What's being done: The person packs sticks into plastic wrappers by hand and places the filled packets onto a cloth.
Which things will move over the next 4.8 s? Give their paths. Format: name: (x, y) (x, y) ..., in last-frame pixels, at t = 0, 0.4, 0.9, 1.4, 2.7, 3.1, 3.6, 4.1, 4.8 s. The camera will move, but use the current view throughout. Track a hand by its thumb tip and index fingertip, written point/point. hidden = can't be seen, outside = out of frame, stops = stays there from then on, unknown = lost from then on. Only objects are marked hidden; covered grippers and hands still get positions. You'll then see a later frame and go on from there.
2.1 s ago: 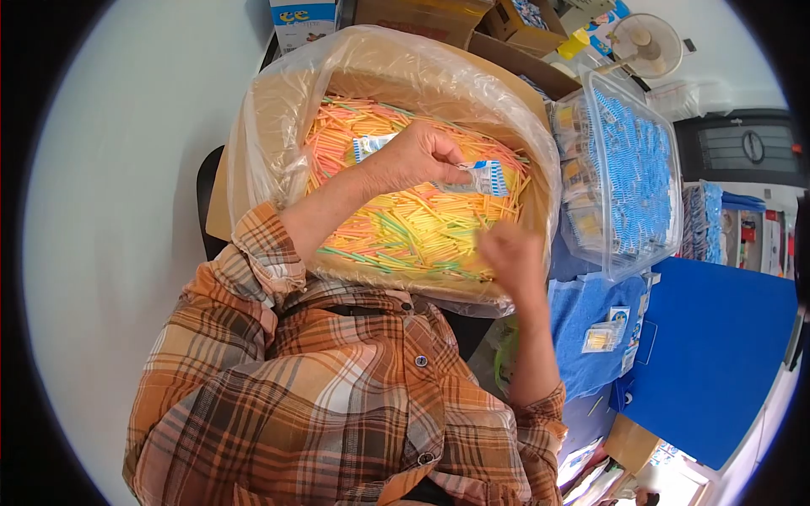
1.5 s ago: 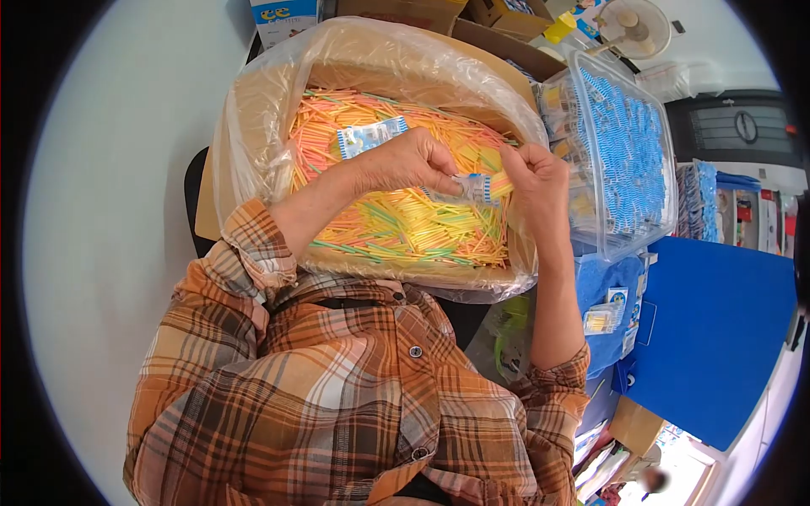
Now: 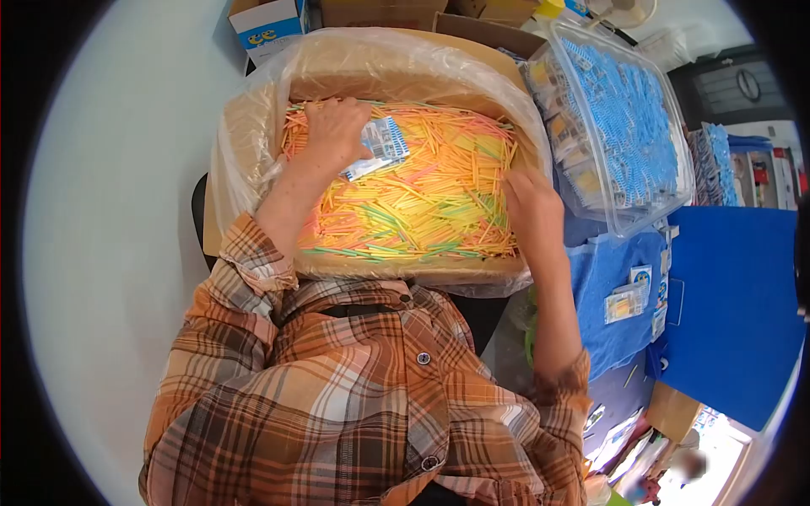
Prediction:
blue-edged plastic wrapper: (378, 147) (388, 150) (414, 146) (449, 207) (461, 181) (465, 184) (458, 181) (447, 158) (465, 165)
bunch of yellow sticks: hidden hidden (496, 133) (459, 141) (498, 183) (498, 181) (495, 163) (508, 196) (502, 168)
left hand: (365, 154)/(364, 120) (379, 142)/(374, 136) (409, 144)/(406, 139) (451, 196)/(451, 192) (457, 180)/(457, 177) (457, 185)/(455, 181) (456, 181)/(455, 181) (440, 151)/(440, 153) (449, 162)/(457, 155)
right hand: (513, 185)/(511, 180) (494, 147)/(492, 149) (496, 137)/(497, 134) (458, 142)/(457, 137) (501, 139)/(511, 159) (500, 142)/(507, 160) (498, 131)/(507, 141) (509, 163)/(516, 170) (502, 129)/(507, 151)

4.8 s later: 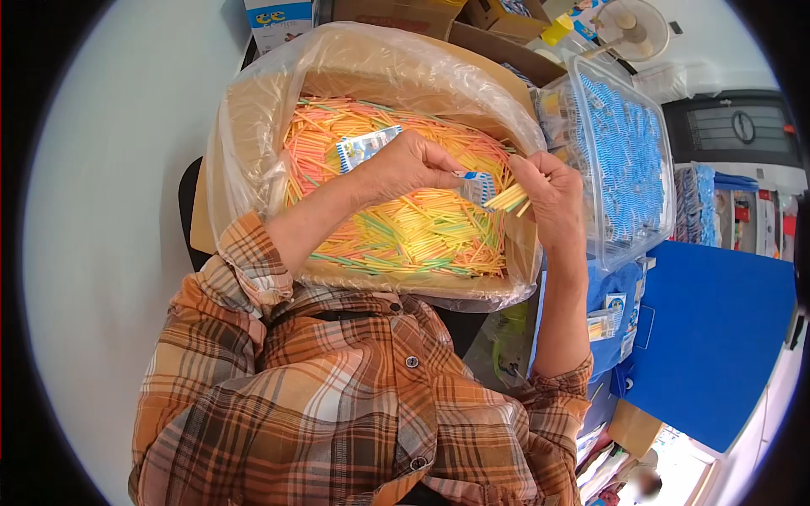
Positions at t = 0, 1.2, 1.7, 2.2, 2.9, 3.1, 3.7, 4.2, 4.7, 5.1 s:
blue-edged plastic wrapper: (472, 188) (472, 177) (565, 301) (580, 314) (595, 328) stops
bunch of yellow sticks: (509, 199) (484, 174) (567, 307) hidden hidden hidden hidden hidden hidden hidden
bunch of pink-orange sticks: hidden hidden hidden hidden hidden hidden (450, 190) (443, 204) (425, 138) (439, 165)
left hand: (458, 184)/(465, 178) (466, 167)/(472, 173) (466, 187)/(468, 183) (386, 166)/(386, 129) (401, 150)/(395, 124) (409, 144)/(404, 126) (474, 188)/(466, 192) (469, 199)/(464, 215) (454, 135)/(442, 152) (459, 171)/(453, 187)
right hand: (516, 162)/(516, 183) (505, 167)/(515, 149) (588, 311)/(602, 298) (590, 317)/(598, 311) (490, 157)/(489, 143) (496, 155)/(497, 147) (446, 191)/(442, 185) (444, 216)/(465, 149) (466, 233)/(468, 221) (483, 227)/(484, 227)

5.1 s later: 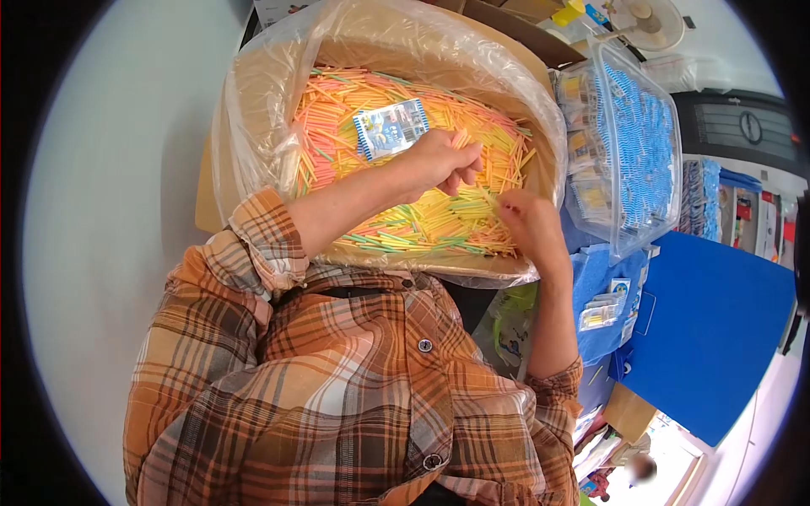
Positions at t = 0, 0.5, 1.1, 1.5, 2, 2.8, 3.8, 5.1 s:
blue-edged plastic wrapper: (391, 128) (391, 128) (391, 128) (391, 128) (391, 128) (407, 136) (457, 152) (483, 152)
bunch of pink-orange sticks: (461, 142) (453, 156) (459, 161) (477, 169) (472, 253) (481, 245) (462, 200) (479, 244)
left hand: (482, 149)/(474, 165) (471, 137)/(483, 153) (480, 165)/(493, 161) (498, 194)/(495, 177) (412, 126)/(407, 91) (390, 118)/(389, 106) (465, 141)/(461, 139) (475, 151)/(471, 151)
right hand: (501, 207)/(502, 207) (468, 178)/(472, 168) (444, 195)/(460, 127) (466, 167)/(488, 156) (472, 226)/(484, 234) (484, 222)/(494, 233) (464, 165)/(469, 185) (485, 219)/(492, 227)

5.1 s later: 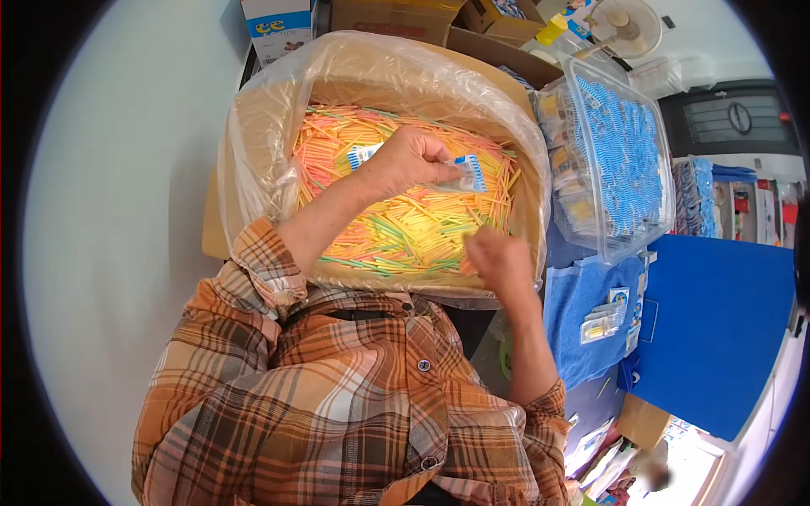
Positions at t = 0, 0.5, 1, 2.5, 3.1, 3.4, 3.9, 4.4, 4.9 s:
blue-edged plastic wrapper: (458, 175) (468, 200) (472, 191) (599, 321) stops
bunch of pink-orange sticks: (470, 263) (501, 203) hidden hidden hidden hidden hidden hidden hidden
bunch of yellow sticks: hidden hidden hidden hidden (507, 142) (491, 152) (460, 171) (441, 168) (437, 174)
left hand: (457, 176)/(454, 176) (467, 207)/(465, 204) (464, 194)/(462, 199) (446, 142)/(445, 141) (458, 164)/(458, 166) (450, 144)/(467, 166) (445, 142)/(461, 158) (440, 120)/(479, 138) (431, 125)/(444, 139)
right hand: (473, 239)/(480, 246) (508, 166)/(509, 186) (482, 197)/(490, 183) (498, 161)/(499, 154) (502, 157)/(508, 157) (441, 173)/(448, 172) (424, 180)/(431, 178) (450, 176)/(444, 155) (441, 193)/(451, 184)

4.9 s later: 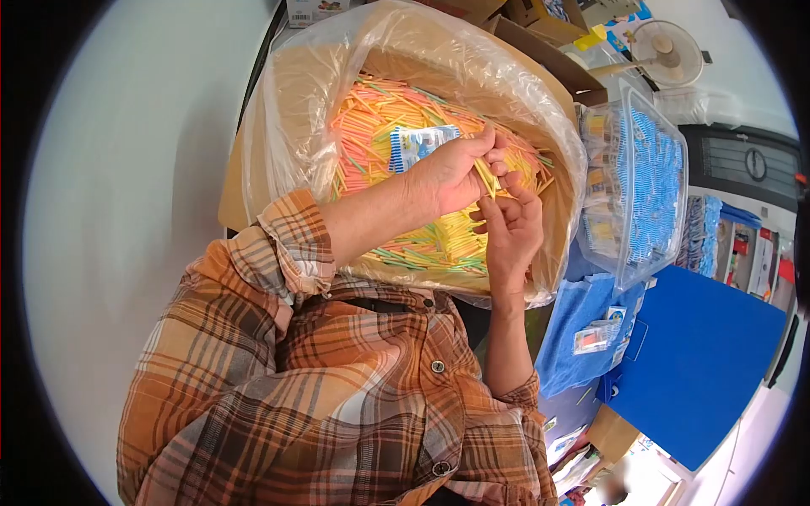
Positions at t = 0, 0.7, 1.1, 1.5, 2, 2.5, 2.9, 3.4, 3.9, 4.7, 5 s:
blue-edged plastic wrapper: (420, 145) (420, 145) (420, 145) (420, 145) (420, 145) (420, 145) (420, 145) (420, 145) (420, 145) (482, 174) (505, 183)
bunch of yellow sticks: (487, 177) (482, 186) (455, 105) (469, 114) (482, 181) (478, 177) (490, 179) (507, 189) (536, 193) hidden hidden
left hand: (491, 125)/(502, 143) (518, 146)/(520, 162) (480, 99)/(489, 111) (494, 112)/(497, 133) (506, 164)/(507, 182) (502, 149)/(510, 166) (514, 169)/(508, 188) (520, 209)/(518, 200) (455, 159)/(462, 117) (483, 157)/(482, 159) (497, 169)/(491, 172)
right hand: (488, 197)/(498, 189) (482, 194)/(490, 131) (452, 240)/(458, 226) (454, 232)/(458, 232) (505, 192)/(500, 194) (483, 211)/(517, 153) (475, 203)/(522, 145) (497, 205)/(526, 179) (535, 192)/(534, 212) (493, 197)/(497, 210) (511, 203)/(513, 222)

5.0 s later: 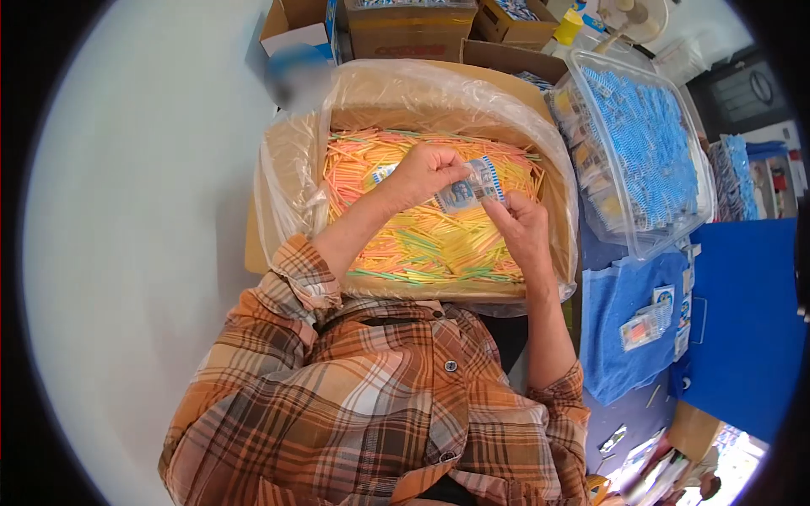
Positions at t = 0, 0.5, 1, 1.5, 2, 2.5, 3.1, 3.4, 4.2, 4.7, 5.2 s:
blue-edged plastic wrapper: (470, 185) (487, 199) (484, 196) (612, 301) (629, 321) stops
bunch of yellow sticks: hidden (523, 203) (502, 185) (603, 302) hidden hidden hidden hidden hidden hidden hidden
bunch of yellow sticks: hidden hidden hidden hidden hidden hidden hidden (494, 193) (486, 179) (494, 190) (516, 185)
left hand: (466, 176)/(464, 180) (479, 198)/(482, 192) (484, 192)/(487, 194) (484, 193)/(486, 192) (465, 154)/(467, 154) (455, 133)/(458, 133) (478, 211)/(481, 184) (495, 206)/(487, 212) (493, 190)/(490, 206) (492, 194)/(503, 189) (414, 183)/(408, 151)
right hand: (488, 202)/(498, 220) (528, 160)/(532, 183) (513, 163)/(520, 163) (623, 304)/(636, 292) (572, 246)/(573, 241) (500, 166)/(501, 159) (495, 195)/(495, 190) (495, 191)/(497, 190) (500, 157)/(493, 147) (498, 161)/(502, 170) (501, 169)/(511, 182)

